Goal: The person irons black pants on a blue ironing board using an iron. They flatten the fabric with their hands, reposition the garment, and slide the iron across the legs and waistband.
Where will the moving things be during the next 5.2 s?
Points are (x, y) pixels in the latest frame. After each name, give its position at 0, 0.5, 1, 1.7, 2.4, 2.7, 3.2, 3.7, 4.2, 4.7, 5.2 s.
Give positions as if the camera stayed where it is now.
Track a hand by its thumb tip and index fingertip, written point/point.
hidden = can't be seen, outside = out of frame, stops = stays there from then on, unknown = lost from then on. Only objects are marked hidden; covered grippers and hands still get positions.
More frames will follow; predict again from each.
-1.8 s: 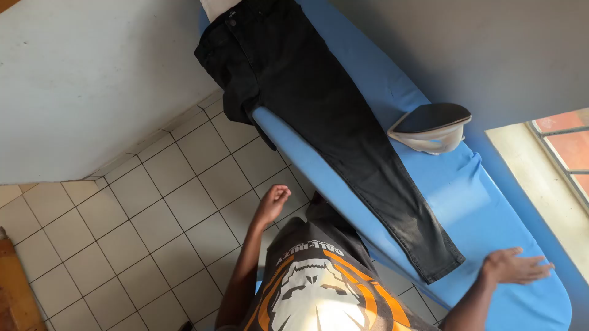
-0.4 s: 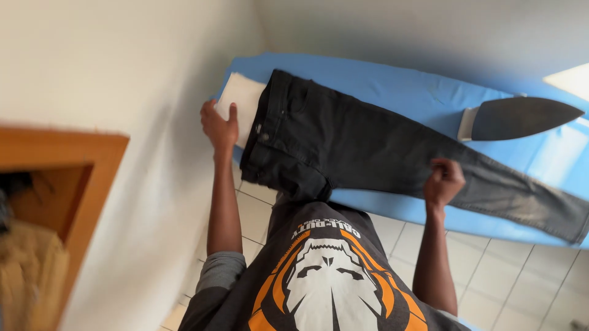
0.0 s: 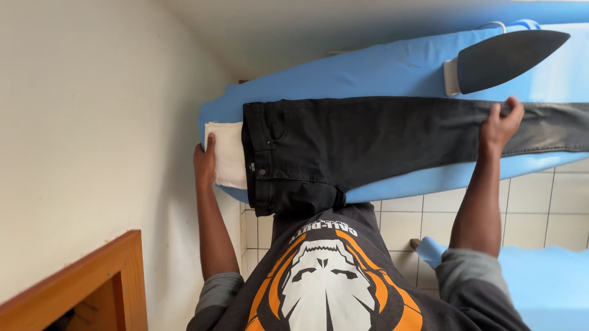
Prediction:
black pants: (387, 140) (387, 140) (387, 140) (387, 140) (387, 140) (387, 140) (387, 140) (387, 140) (387, 140) (378, 145) (399, 145)
blue ironing board: (433, 115) (426, 122) (431, 116) (415, 118) stops
left hand: (213, 134)/(209, 144) (205, 131)/(203, 142) (205, 109)/(203, 123) (209, 109)/(192, 114) (320, 133)/(314, 111) (320, 135)/(313, 113) (337, 133)/(329, 115) (416, 146)/(402, 128) (493, 172)/(503, 152) (568, 179)/(584, 161) outside
right hand: (498, 106)/(512, 95) (479, 87)/(484, 80) (475, 85)/(476, 79) (494, 107)/(513, 88) (365, 132)/(376, 112) (404, 127)/(419, 111) (441, 136)/(463, 119) (530, 141)/(550, 128) outside outside outside

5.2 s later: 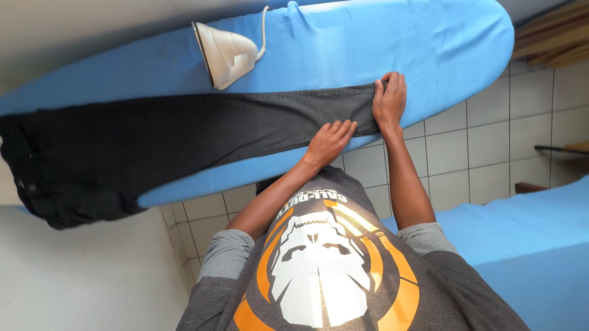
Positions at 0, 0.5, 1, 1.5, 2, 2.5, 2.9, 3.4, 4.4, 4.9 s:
black pants: (179, 136) (177, 137) (176, 136) (182, 136) (183, 134) (186, 134) (204, 137) stops
left hand: (343, 137)/(351, 124) (361, 139)/(364, 130) (351, 142)/(354, 132) (320, 148)/(321, 139) (306, 161)/(299, 137) (253, 151)/(237, 129) (204, 156)/(179, 136) (192, 147)/(167, 128) (234, 143)/(213, 117) (331, 132)/(334, 105)
right hand: (378, 80)/(384, 80) (379, 80)/(382, 79) (357, 86)/(363, 86) (302, 97)/(304, 89) (290, 96)/(296, 93) (285, 108)/(283, 103) (278, 128)/(271, 113) (269, 138)/(267, 115) (360, 106)/(375, 82) (366, 107)/(378, 83)

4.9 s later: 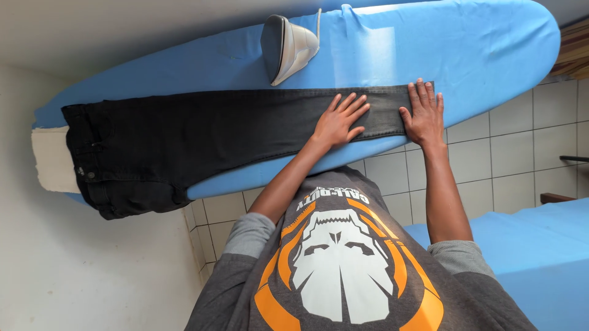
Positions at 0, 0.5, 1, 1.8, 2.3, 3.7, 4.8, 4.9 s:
left hand: (363, 129)/(367, 104) (381, 123)/(384, 96) (306, 129)/(295, 103) (206, 124)/(187, 105) (175, 117)/(159, 95) (170, 125)/(161, 105) (134, 106)/(108, 99) (157, 109)/(128, 98)
right hand: (400, 107)/(412, 84) (384, 109)/(393, 85) (387, 104)/(397, 82) (299, 139)/(296, 115) (190, 194)/(174, 175) (177, 145)/(167, 126) (195, 142)/(192, 115) (210, 137)/(210, 109)

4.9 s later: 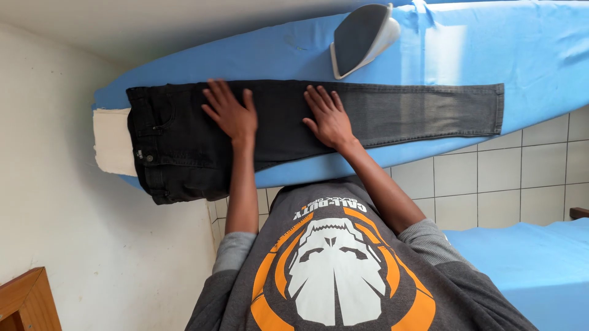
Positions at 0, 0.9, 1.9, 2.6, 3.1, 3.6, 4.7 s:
left hand: (251, 90)/(224, 78) (412, 125)/(416, 97) (466, 117)/(466, 89) (400, 118)/(386, 94) (383, 126)/(369, 102) (300, 112)/(286, 88) (255, 131)/(234, 113)
right hand: (303, 120)/(306, 92) (457, 105)/(472, 78) (500, 95)/(503, 74) (496, 95)/(503, 75) (391, 127)/(396, 101) (370, 133)/(371, 109) (304, 143)/(295, 124)

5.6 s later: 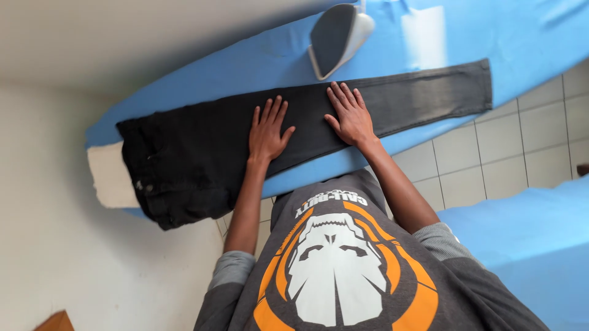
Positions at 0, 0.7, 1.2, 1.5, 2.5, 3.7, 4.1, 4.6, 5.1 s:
white clothes iron: (339, 40) (339, 40) (339, 40) (339, 40) (339, 40) (391, 106) (392, 104) (400, 88) (425, 95)
left hand: (295, 127)/(285, 102) (423, 110)/(428, 81) (477, 104)/(484, 74) (494, 97)/(500, 67) (334, 102)/(313, 86) (314, 90)/(290, 76) (337, 90)/(312, 75) (383, 108)/(369, 83) (381, 108)/(367, 84)
right hand: (325, 116)/(330, 88) (451, 85)/(468, 57) (494, 79)/(506, 54) (496, 79)/(502, 54) (477, 79)/(487, 50) (403, 103)/(394, 82) (402, 93)/(404, 74) (412, 73)/(415, 54) (439, 83)/(444, 65)

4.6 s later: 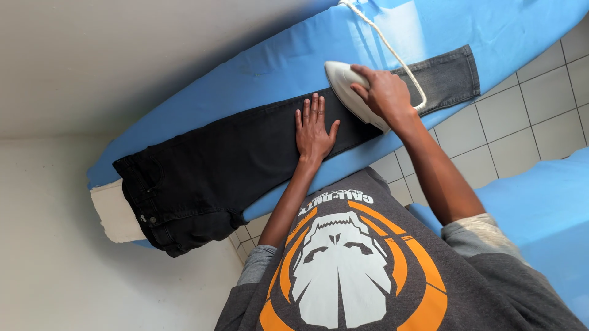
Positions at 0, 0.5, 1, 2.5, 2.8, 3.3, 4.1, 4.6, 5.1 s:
white clothes iron: (359, 94) (388, 99) (406, 94) (484, 75) (490, 61) (491, 101) (455, 102) (405, 122) (433, 92)
left hand: (338, 120)/(321, 97) (337, 120)/(319, 97) (338, 119)/(321, 96) (389, 106)/(371, 85) (388, 107)/(370, 87) (387, 106)/(368, 86) (381, 109)/(359, 91) (336, 112)/(313, 99) (379, 110)/(361, 85)
right hand: (353, 86)/(354, 65) (384, 92)/(388, 72) (403, 92)/(398, 71) (481, 69)/(489, 44) (485, 54)/(492, 29) (488, 108)/(473, 89) (448, 94)/(451, 73) (400, 124)/(398, 104) (435, 84)/(447, 65)

